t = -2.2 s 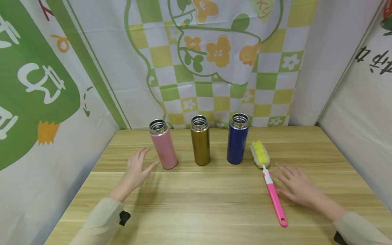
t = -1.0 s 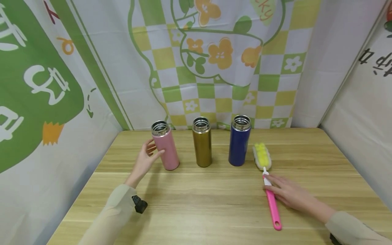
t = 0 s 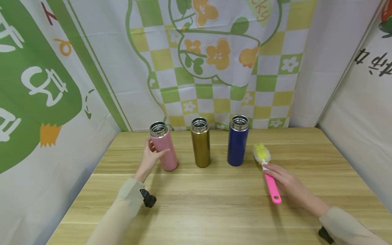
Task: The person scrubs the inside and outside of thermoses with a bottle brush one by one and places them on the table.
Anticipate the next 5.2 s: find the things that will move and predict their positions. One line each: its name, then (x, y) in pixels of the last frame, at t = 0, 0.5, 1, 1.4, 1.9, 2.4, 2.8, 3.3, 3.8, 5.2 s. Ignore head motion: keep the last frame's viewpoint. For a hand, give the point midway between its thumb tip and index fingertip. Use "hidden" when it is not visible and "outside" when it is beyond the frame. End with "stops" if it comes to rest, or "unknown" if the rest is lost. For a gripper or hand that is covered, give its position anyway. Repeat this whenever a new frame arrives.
pink thermos: (164, 147) (164, 148) (170, 155) (184, 160) (204, 165) (217, 171) (220, 170) stops
bottle brush with pink handle and yellow sponge: (268, 172) (273, 156) (286, 141) (294, 133) (303, 125) (306, 114) (299, 102) (277, 97) (260, 99) (236, 112)
left hand: (158, 141) (157, 143) (165, 151) (179, 155) (199, 160) (211, 165) stops
right hand: (259, 174) (264, 157) (277, 140) (286, 131) (296, 121) (305, 108) (298, 95) (277, 88) (258, 87) (230, 100)

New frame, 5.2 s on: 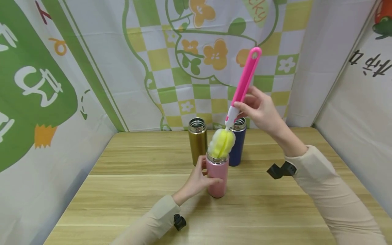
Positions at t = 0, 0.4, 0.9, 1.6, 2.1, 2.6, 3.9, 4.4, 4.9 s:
pink thermos: (217, 174) (217, 174) (217, 174) (217, 174) (217, 174) (217, 173) (206, 167) (205, 168) (201, 172)
bottle brush with pink handle and yellow sponge: (234, 112) (230, 116) (225, 124) (220, 130) (219, 135) (217, 148) (229, 151) (232, 157) (235, 158)
left hand: (210, 167) (210, 167) (211, 167) (211, 167) (211, 166) (211, 166) (205, 164) (202, 167) (200, 170)
right hand: (228, 100) (224, 105) (219, 113) (213, 120) (212, 125) (209, 140) (232, 140) (238, 149) (245, 152)

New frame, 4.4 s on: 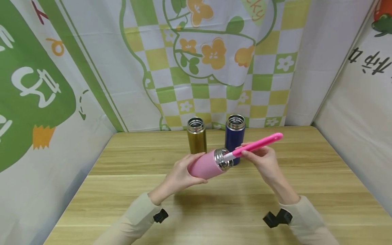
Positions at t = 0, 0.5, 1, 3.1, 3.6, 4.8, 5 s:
pink thermos: (203, 167) (200, 171) (197, 171) (202, 169) (197, 171) (189, 175) (189, 175)
bottle brush with pink handle and yellow sponge: (230, 157) (234, 157) (242, 156) hidden (240, 156) (245, 156) (242, 157)
left hand: (201, 166) (199, 170) (198, 170) (204, 169) (200, 170) (193, 174) (193, 174)
right hand: (237, 149) (244, 151) (255, 147) unknown

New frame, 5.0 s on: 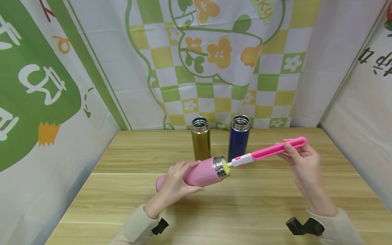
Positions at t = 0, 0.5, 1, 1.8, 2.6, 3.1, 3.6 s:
bottle brush with pink handle and yellow sponge: (247, 159) (233, 164) (223, 168) (234, 163) (244, 162) (250, 161) (254, 161)
left hand: (197, 175) (199, 175) (201, 174) (200, 175) (198, 178) (194, 180) (192, 181)
right hand: (277, 141) (263, 150) (250, 156) (264, 148) (274, 143) (281, 143) (285, 142)

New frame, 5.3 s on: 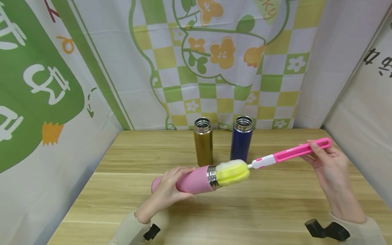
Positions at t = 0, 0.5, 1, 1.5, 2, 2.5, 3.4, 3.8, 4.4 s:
pink thermos: (186, 182) (179, 179) (181, 176) (183, 176) (186, 178) (186, 178) (182, 174) stops
bottle brush with pink handle and yellow sponge: (269, 160) (272, 159) (275, 158) (270, 154) (267, 146) (265, 146) (267, 158) (269, 160) (270, 156)
left hand: (189, 181) (180, 178) (182, 176) (186, 176) (190, 178) (190, 177) (186, 172) (184, 171) (183, 172)

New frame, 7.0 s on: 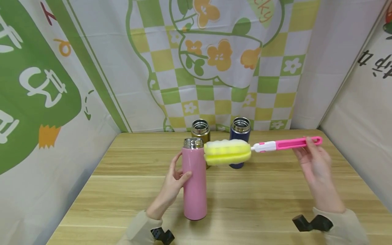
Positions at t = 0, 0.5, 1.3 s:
pink thermos: (195, 180) (200, 180) (200, 171)
bottle brush with pink handle and yellow sponge: hidden (258, 141) (252, 159)
left hand: (182, 160) (186, 158) (183, 150)

